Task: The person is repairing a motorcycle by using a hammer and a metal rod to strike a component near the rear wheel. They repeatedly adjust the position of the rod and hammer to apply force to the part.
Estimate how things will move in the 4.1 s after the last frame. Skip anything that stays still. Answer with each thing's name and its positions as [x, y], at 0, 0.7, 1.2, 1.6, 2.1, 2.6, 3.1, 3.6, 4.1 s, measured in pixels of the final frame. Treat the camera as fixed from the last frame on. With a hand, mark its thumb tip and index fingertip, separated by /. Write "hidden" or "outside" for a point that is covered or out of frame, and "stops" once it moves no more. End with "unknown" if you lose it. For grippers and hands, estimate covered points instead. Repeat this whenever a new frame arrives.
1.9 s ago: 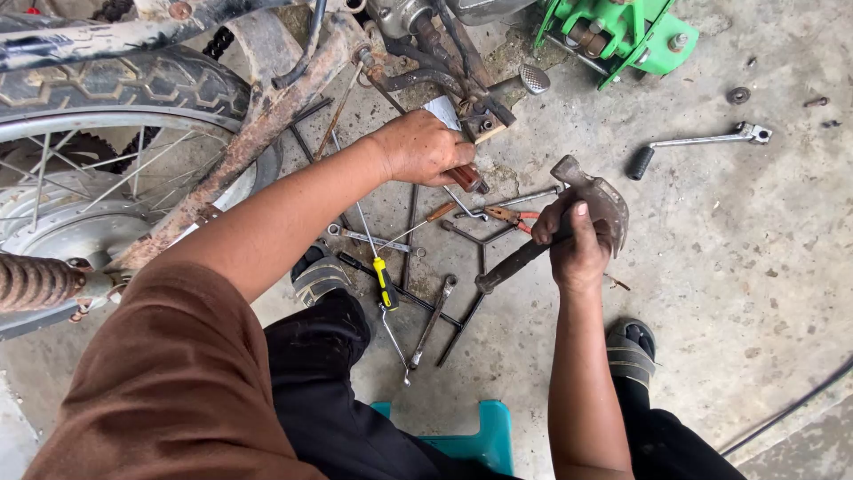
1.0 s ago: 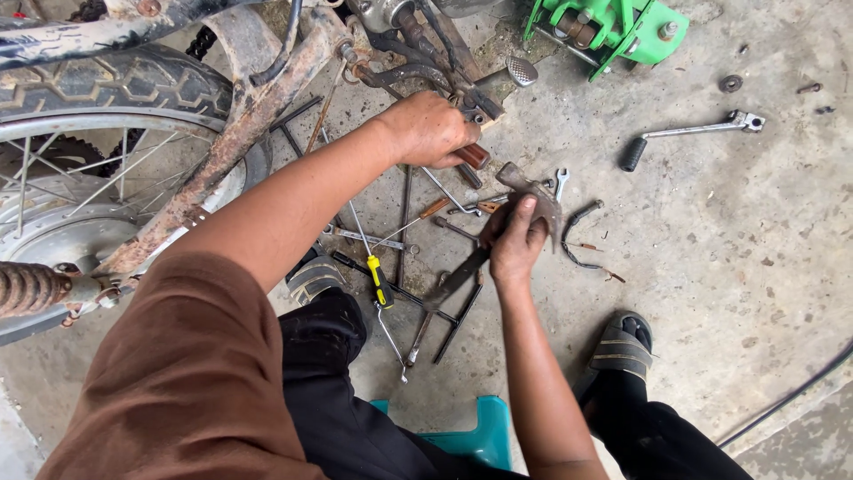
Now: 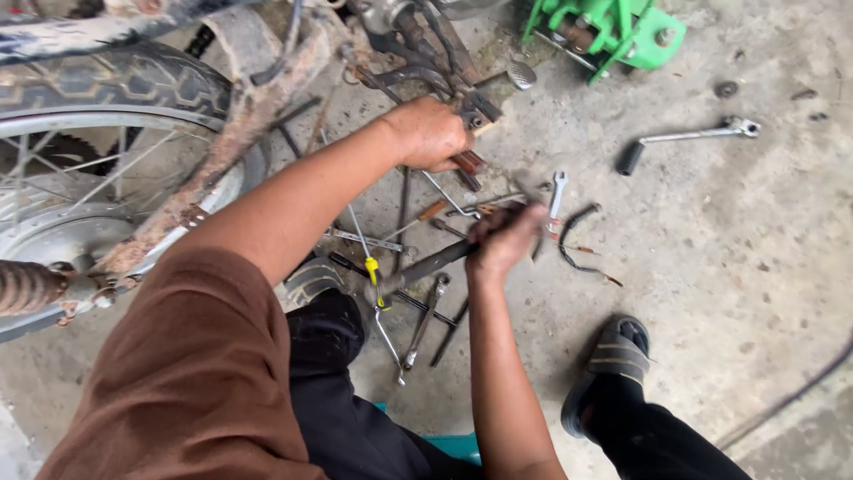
claw hammer: [472, 245] [458, 244] [467, 243] [489, 260] [519, 276] [516, 277] [499, 251] [468, 270] [468, 270]
red-brown handled screwdriver: [431, 131] [442, 156] [423, 137] [426, 178] [408, 214] stops
left hand: [455, 170]/[450, 146] [458, 193]/[453, 183] [447, 173]/[447, 153] [446, 215]/[454, 191] [385, 104]/[381, 98] [372, 85]/[376, 74] [403, 174]/[392, 152] [367, 193]/[360, 181] [350, 206]/[342, 197]
right hand: [543, 208]/[507, 222] [542, 209]/[507, 208] [552, 204]/[518, 204] [500, 199]/[499, 205] [486, 244]/[492, 229] [485, 243]/[493, 227] [483, 257]/[492, 228] [470, 220]/[472, 202] [448, 213]/[442, 206]

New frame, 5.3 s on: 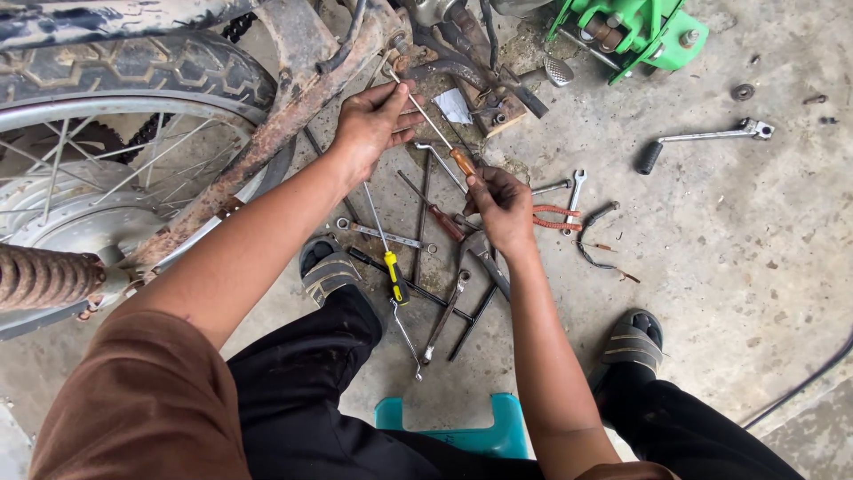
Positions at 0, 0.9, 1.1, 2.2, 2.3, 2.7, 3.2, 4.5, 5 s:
claw hammer: [489, 265] [489, 265] [489, 265] [490, 263] [505, 285] [485, 251] [470, 257] [462, 263] [461, 266]
left hand: [407, 94]/[412, 85] [416, 86]/[419, 69] [427, 85]/[424, 129] [482, 182]/[481, 162] [480, 182]/[478, 162] [477, 180]/[474, 162] [484, 180]/[477, 164] [473, 165]/[468, 160] [475, 166]/[472, 157]
right hand: [469, 178]/[468, 182] [477, 176]/[475, 180] [482, 166]/[486, 173] [480, 258]/[490, 252] [490, 224]/[496, 226] [550, 224]/[509, 232] [539, 212]/[493, 232] stops

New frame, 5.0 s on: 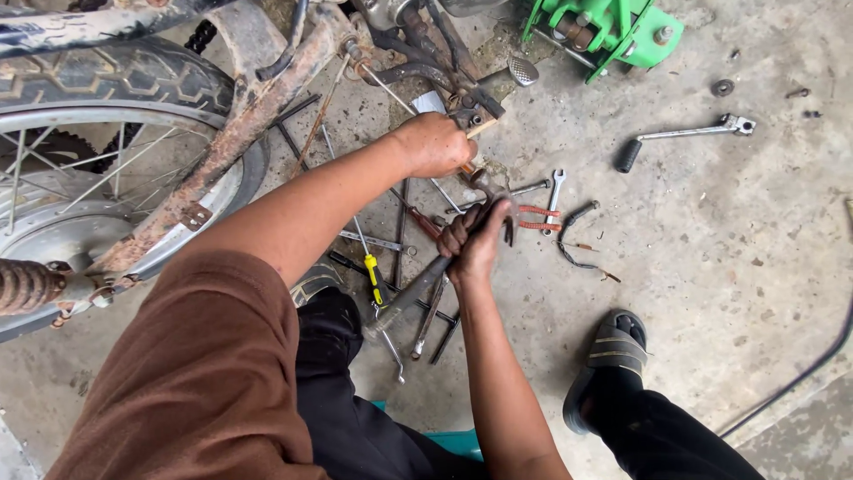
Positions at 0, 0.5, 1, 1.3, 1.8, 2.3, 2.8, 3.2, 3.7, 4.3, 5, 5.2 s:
claw hammer: [441, 264] [462, 248] [454, 253] [456, 255] [442, 264] [478, 242] [460, 254] [471, 243] [453, 260] [443, 265] [467, 249] [449, 263]
right hand: [513, 205]/[469, 226] [556, 224]/[508, 229] [524, 211]/[478, 229] [527, 219]/[483, 231] [504, 205]/[463, 227] [563, 240]/[517, 235] [529, 206]/[485, 224] [553, 231]/[510, 235] [548, 211]/[496, 226] [536, 208]/[487, 231] [553, 224]/[513, 231] [537, 196]/[493, 222]

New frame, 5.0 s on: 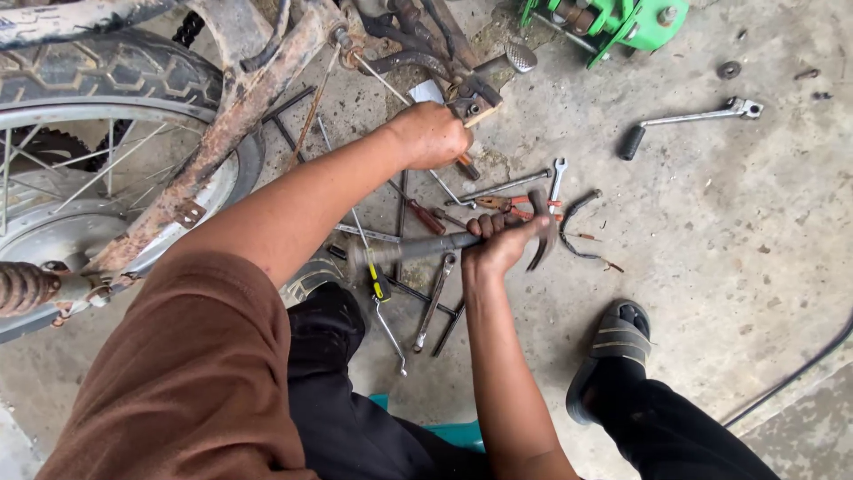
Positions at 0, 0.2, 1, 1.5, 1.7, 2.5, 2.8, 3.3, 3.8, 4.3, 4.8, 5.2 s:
claw hammer: [467, 240] [447, 255] [443, 264] [482, 247] [482, 248] [441, 259] [488, 244] [447, 258] [449, 269] [493, 244] [505, 241] [513, 244]
right hand: [554, 212]/[513, 221] [538, 184]/[493, 212] [505, 191]/[469, 222] [575, 199]/[525, 207] [573, 195]/[525, 209] [507, 204]/[472, 215] [554, 205]/[516, 218] [511, 197]/[468, 212] [504, 200]/[471, 227] [584, 198]/[540, 211] [589, 198]/[551, 213] [565, 192]/[557, 222]

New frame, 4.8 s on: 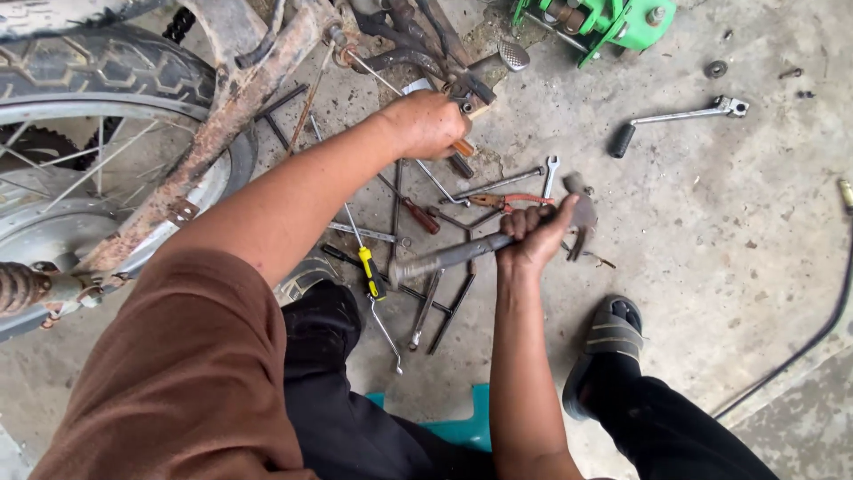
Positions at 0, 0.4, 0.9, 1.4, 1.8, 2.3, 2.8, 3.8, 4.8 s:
claw hammer: [498, 241] [510, 244] [446, 272] [540, 227] [452, 266] [525, 264] [528, 267] [509, 258] [478, 258]
orange-handled screwdriver: [413, 104] [409, 108] [417, 109] [412, 109] [382, 105] [411, 124] [408, 119] [413, 108] [415, 107]
left hand: [447, 154]/[442, 142] [441, 151]/[432, 138] [442, 145]/[436, 139] [440, 148]/[433, 132] [411, 131]/[401, 119] [436, 173]/[431, 159] [433, 161]/[431, 142] [454, 153]/[447, 139] [447, 143]/[440, 131]
right hand: [580, 198]/[543, 213] [557, 192]/[549, 222] [432, 213]/[416, 211] [600, 187]/[585, 215] [405, 226]/[412, 222] [553, 221]/[538, 229] [554, 221]/[540, 229] [542, 207]/[519, 216] [551, 205]/[507, 217]

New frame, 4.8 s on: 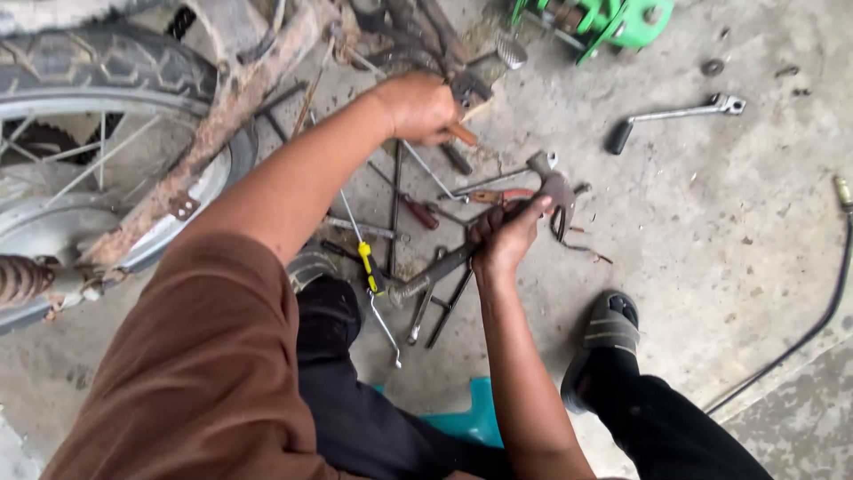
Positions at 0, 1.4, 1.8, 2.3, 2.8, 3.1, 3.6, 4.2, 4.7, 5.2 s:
claw hammer: [475, 247] [455, 252] [499, 251] [487, 219] [483, 237] stops
red-brown handled screwdriver: [407, 199] [407, 199] [407, 199] [407, 199] [407, 199] [422, 226] [442, 239] [438, 236] [438, 236] hidden
orange-handled screwdriver: [414, 100] [404, 110] [416, 179] [390, 199] stops
dark-handled screwdriver: [444, 145] [444, 145] [444, 145] [444, 145] [444, 145] [444, 145] [444, 145] [444, 145] [435, 154] [314, 141]
left hand: [447, 137]/[439, 125] [431, 155]/[422, 145] [424, 217]/[431, 189] [366, 178]/[356, 158] [259, 287]/[259, 243] [264, 286]/[269, 241] [285, 270]/[288, 222] [316, 237]/[317, 196] [336, 240]/[329, 212] [336, 180]/[326, 158]
right hand: [549, 197]/[506, 210] [497, 197]/[469, 225] [501, 195]/[497, 211] [441, 181]/[443, 162] [416, 197]/[421, 175] [431, 219]/[433, 210] [470, 223]/[462, 201] [478, 166]/[486, 147] [427, 187]/[433, 178] [322, 208]/[315, 171]

